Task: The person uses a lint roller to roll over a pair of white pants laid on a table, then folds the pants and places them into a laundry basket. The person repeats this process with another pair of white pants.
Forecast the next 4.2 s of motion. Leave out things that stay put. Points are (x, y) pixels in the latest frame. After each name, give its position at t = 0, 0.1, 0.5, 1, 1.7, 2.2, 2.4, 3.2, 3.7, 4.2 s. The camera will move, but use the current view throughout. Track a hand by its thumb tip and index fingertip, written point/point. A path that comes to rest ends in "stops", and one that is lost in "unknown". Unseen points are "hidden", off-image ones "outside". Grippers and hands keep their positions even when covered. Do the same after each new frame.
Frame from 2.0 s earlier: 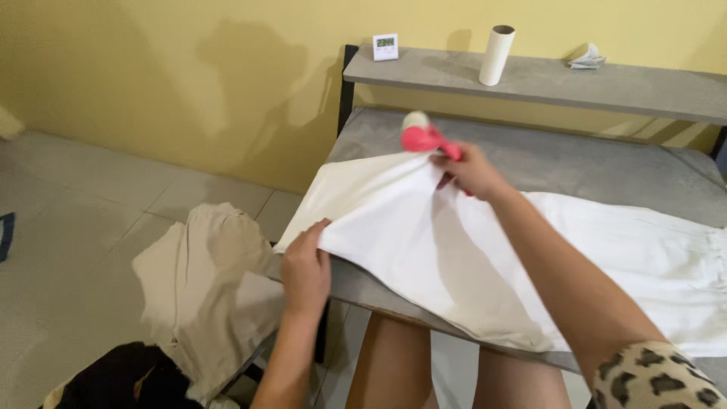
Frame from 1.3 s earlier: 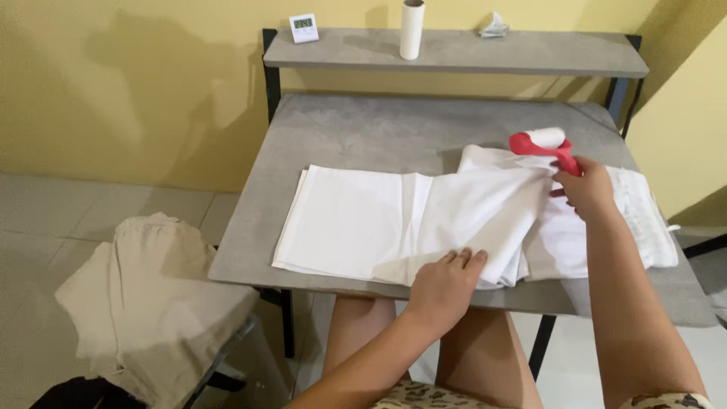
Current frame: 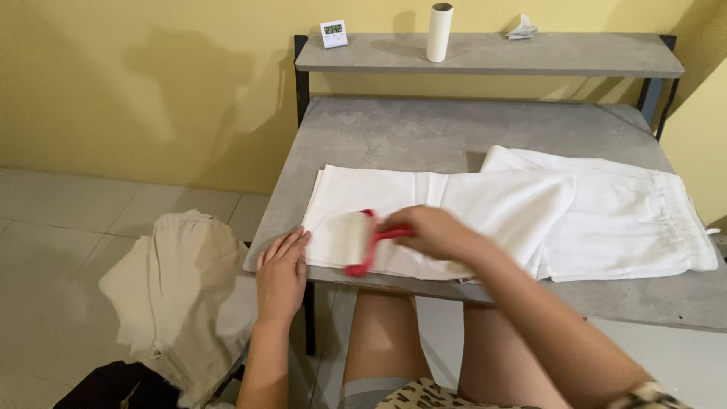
red lint roller: (368, 240) (406, 238) (486, 212) (397, 196) (499, 199) (388, 181) (345, 180) (589, 198) (663, 195) (619, 178)
white drawstring pants: (511, 222) (511, 222) (511, 222) (511, 222) (511, 222) (511, 222) (511, 222) (508, 221) (524, 221) (508, 189)
left hand: (300, 253)/(307, 236) (302, 252)/(306, 235) (316, 239)/(308, 230) (322, 221)/(323, 198) (320, 220)/(319, 200) (316, 210)/(317, 186) (312, 210)/(311, 184) (430, 192)/(426, 170) (546, 200)/(527, 180) (407, 155)/(406, 127)
right hand: (395, 244)/(381, 228) (434, 243)/(420, 228) (518, 216)/(502, 204) (419, 201)/(410, 191) (526, 197)/(513, 184) (412, 183)/(400, 171) (364, 182)/(351, 171) (603, 228)/(618, 231) (655, 228)/(672, 234) (612, 211)/(635, 205)

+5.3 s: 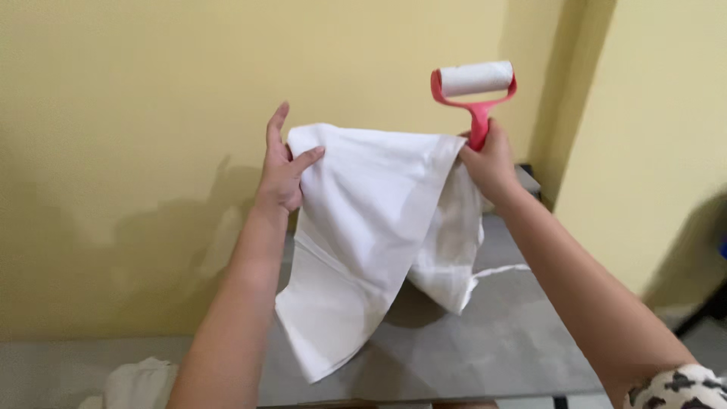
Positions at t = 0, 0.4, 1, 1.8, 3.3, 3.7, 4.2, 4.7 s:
red lint roller: (476, 97) (334, 73) (165, 176) (88, 202) outside (146, 376) (69, 330) (296, 216)
white drawstring pants: (375, 222) (246, 216) (32, 362) outside outside stops
white jeans: hidden hidden hidden hidden outside outside outside (235, 321)
left hand: (320, 154)/(293, 116) (146, 129)/(146, 104) outside outside outside outside outside outside/(118, 397)
right hand: (462, 148)/(468, 133) (332, 122)/(339, 111) (173, 210)/(172, 202) (110, 250)/(107, 243) outside outside/(149, 407) (47, 391)/(50, 368) (295, 256)/(291, 243)

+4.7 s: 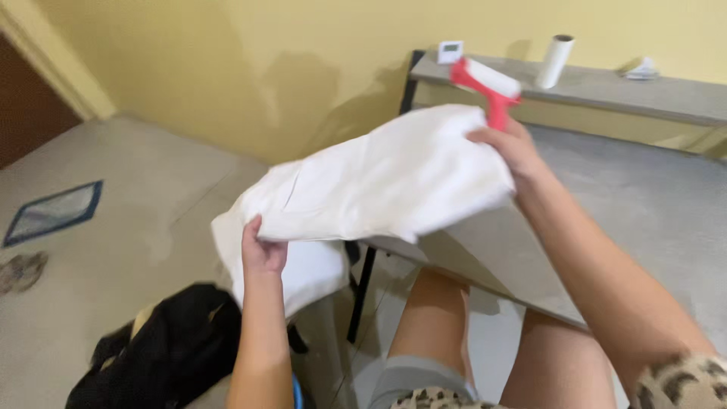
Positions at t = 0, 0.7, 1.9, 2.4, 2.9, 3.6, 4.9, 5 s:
red lint roller: (491, 91) (614, 200) (661, 181) outside outside outside outside outside
white jeans: (381, 182) (479, 241) (507, 247) (551, 256) (552, 267) (515, 281) (537, 233) (542, 234)
left hand: (259, 217)/(269, 205) (370, 217)/(351, 212) (516, 183)/(518, 180) (352, 210)/(344, 201) (376, 193)/(364, 169) (450, 191)/(441, 182) (311, 220)/(331, 216) (319, 218)/(334, 211)
right hand: (472, 138)/(467, 122) (590, 233)/(594, 228) (596, 195)/(618, 183) outside outside outside outside outside

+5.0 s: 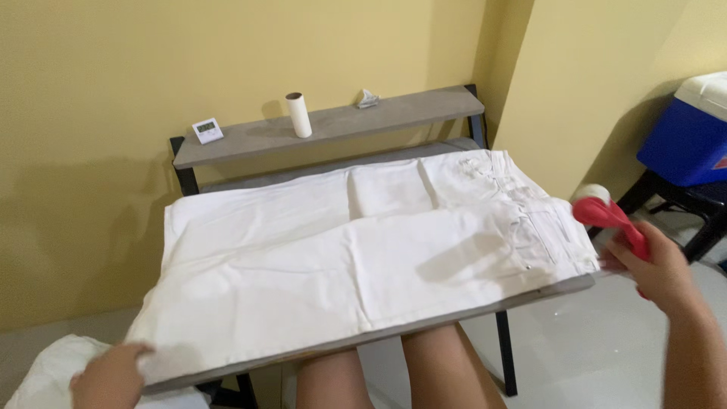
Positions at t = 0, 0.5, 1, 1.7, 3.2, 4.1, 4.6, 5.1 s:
red lint roller: (605, 215) (562, 221) (587, 196) (574, 216) (409, 262) (459, 255) (554, 245) (484, 251)
left hand: (129, 370)/(151, 347) (309, 356)/(311, 326) (309, 354)/(297, 340) (269, 371)/(265, 357) (338, 287)/(331, 259) (335, 286)/(329, 257) (335, 284)/(329, 257) (308, 289)/(299, 262)
right hand: (611, 242)/(614, 236) (558, 249)/(579, 248) (577, 224)/(588, 224) (567, 238)/(582, 245) (412, 251)/(433, 253) (468, 240)/(483, 244) (565, 231)/(581, 239) (512, 247)/(503, 237)

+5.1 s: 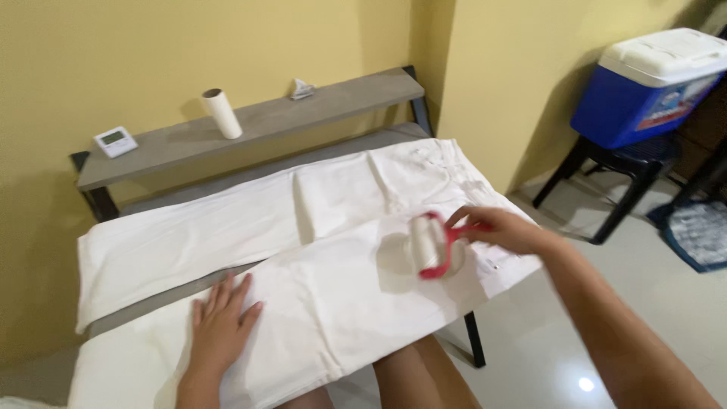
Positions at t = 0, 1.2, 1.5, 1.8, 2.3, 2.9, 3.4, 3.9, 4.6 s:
red lint roller: (437, 242) (182, 340) (270, 291) (307, 272) (74, 383) (283, 269) (319, 248) (301, 296) (74, 407)
white jeans: (312, 256) (312, 256) (288, 270) (286, 257) (256, 271) (268, 261) (266, 266) (282, 246) (272, 257)
left hand: (260, 305)/(247, 277) (126, 359)/(103, 343) (78, 380)/(102, 388) outside outside outside outside outside outside
right hand: (463, 235)/(454, 226) (204, 328)/(196, 319) (288, 277)/(281, 272) (322, 262)/(318, 256) (95, 366)/(94, 357) (298, 257)/(292, 251) (333, 244)/(337, 233) (321, 285)/(313, 280) (100, 390)/(97, 379)

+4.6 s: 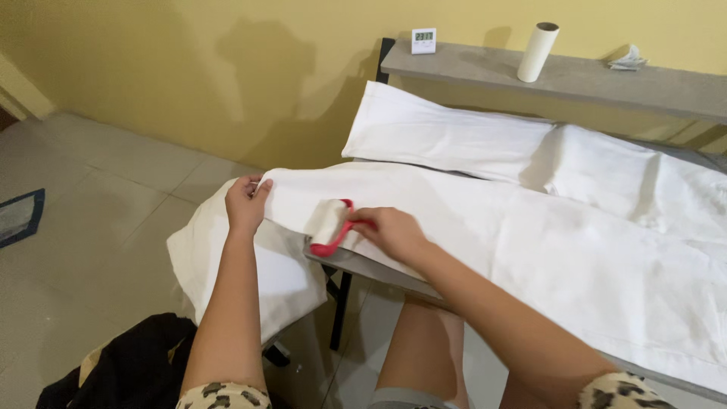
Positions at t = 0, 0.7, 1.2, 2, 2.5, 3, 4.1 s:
red lint roller: (335, 227) (607, 288) (592, 227) (626, 218) (484, 214) (398, 192) (391, 241)
white jeans: (528, 216) (534, 223) (540, 237) (553, 237) (549, 225) stops
left hand: (269, 182)/(262, 179) (271, 200)/(261, 197) (396, 198)/(389, 173) (521, 197)/(512, 183) (442, 234)/(421, 201) (403, 261)/(349, 219) (348, 262)/(337, 224)
right hand: (355, 228)/(351, 218) (638, 285)/(634, 276) (615, 250)/(625, 241) (630, 239)/(634, 238) (524, 230)/(514, 211) (417, 195)/(410, 187) (419, 244)/(407, 234)

